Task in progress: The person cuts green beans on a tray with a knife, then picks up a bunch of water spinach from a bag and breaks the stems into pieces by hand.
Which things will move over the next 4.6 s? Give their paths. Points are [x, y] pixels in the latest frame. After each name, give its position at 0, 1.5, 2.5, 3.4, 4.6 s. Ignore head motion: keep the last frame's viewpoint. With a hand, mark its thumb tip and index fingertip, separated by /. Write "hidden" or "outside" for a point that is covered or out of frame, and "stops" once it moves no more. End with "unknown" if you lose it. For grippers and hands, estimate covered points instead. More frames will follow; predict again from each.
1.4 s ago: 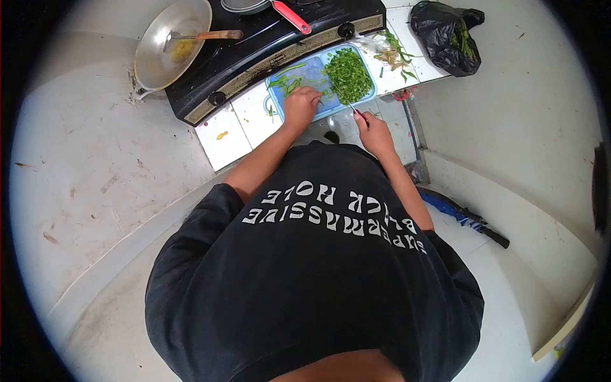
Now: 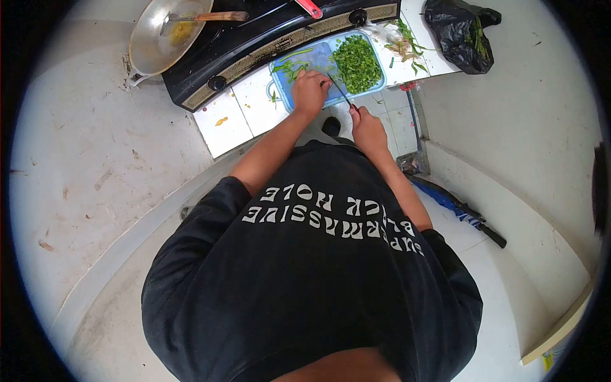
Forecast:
left hand: [329, 84]/[328, 82] [325, 86]/[324, 83] [323, 87]/[321, 85] [319, 91]/[318, 90] [318, 88]/[305, 87]

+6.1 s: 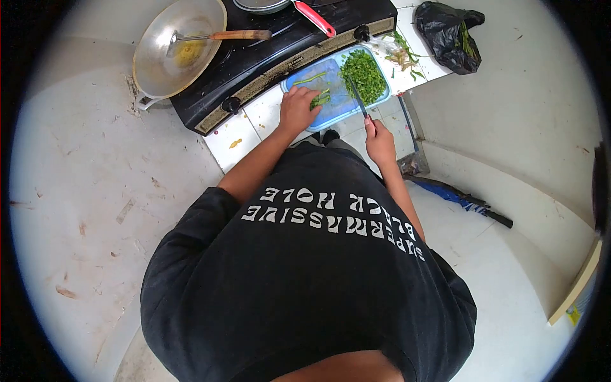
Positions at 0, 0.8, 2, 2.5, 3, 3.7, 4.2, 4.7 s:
kitchen knife with red handle: [361, 103] [348, 112] [341, 111] [342, 112] [344, 116] [339, 119] [334, 114] [333, 114]
right hand: [367, 121]/[368, 127] [355, 128]/[359, 134] [346, 126]/[352, 131] [350, 127]/[354, 134] [350, 133]/[356, 139] [346, 133]/[352, 139] [343, 127]/[348, 133] [341, 127]/[346, 133]

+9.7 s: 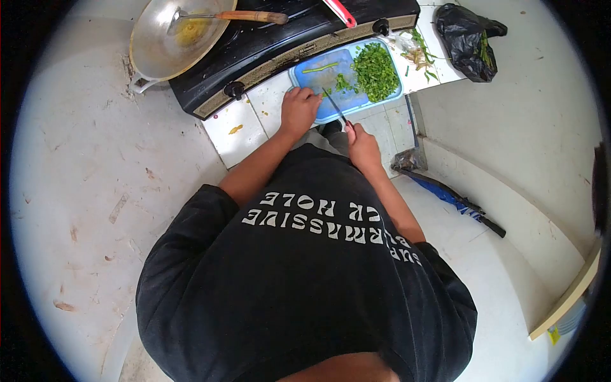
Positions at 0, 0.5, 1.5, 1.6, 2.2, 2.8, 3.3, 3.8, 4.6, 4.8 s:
kitchen knife with red handle: [340, 113] [336, 112] [354, 112] [353, 110] [356, 101] [350, 103] [360, 96] [383, 87] [356, 95] [356, 96]
long green bean: [320, 69] [320, 69] [320, 69] [320, 69] [320, 69] [320, 69] [321, 68] [338, 83] [330, 95] [331, 97]
left hand: [320, 100]/[318, 99] [320, 98]/[315, 97] [323, 97]/[318, 89] [327, 95]/[321, 85] [315, 101]/[307, 85] [320, 109]/[297, 72] [315, 93]/[307, 71] [338, 89]/[337, 84] [337, 97]/[336, 93] [338, 97]/[336, 94]
right hand: [347, 126]/[352, 131] [343, 127]/[349, 132] [360, 128]/[363, 133] [360, 127]/[364, 132] [363, 119]/[366, 124] [362, 116]/[363, 117] [371, 108]/[372, 110] [392, 100]/[393, 105] [369, 105]/[371, 112] [367, 107]/[370, 113]

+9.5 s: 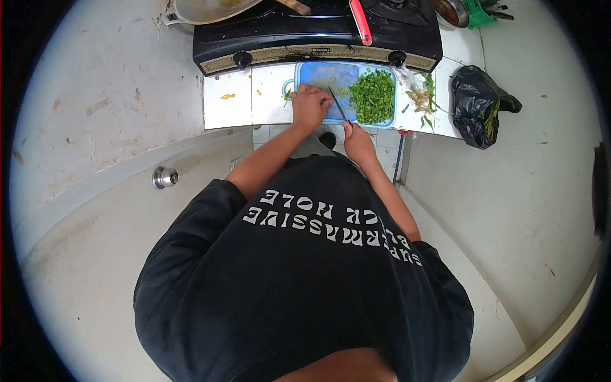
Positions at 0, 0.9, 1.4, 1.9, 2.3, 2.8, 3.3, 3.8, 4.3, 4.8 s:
kitchen knife with red handle: [340, 109] [338, 110] [334, 108] [333, 109] [331, 108] [337, 114] [329, 107] [338, 114] [327, 107] [339, 115]
left hand: [330, 103]/[328, 101] [323, 100]/[324, 97] [322, 99]/[323, 97] [323, 98]/[322, 97] [323, 98]/[323, 96] [320, 99]/[320, 97] stops
right hand: [345, 124]/[348, 132] [342, 124]/[345, 133] [335, 122]/[339, 131] [336, 124]/[338, 134] [333, 122]/[336, 132] [337, 128]/[338, 138] [329, 120]/[332, 130] [336, 128]/[337, 137] [327, 119]/[330, 129] [339, 130]/[338, 141]

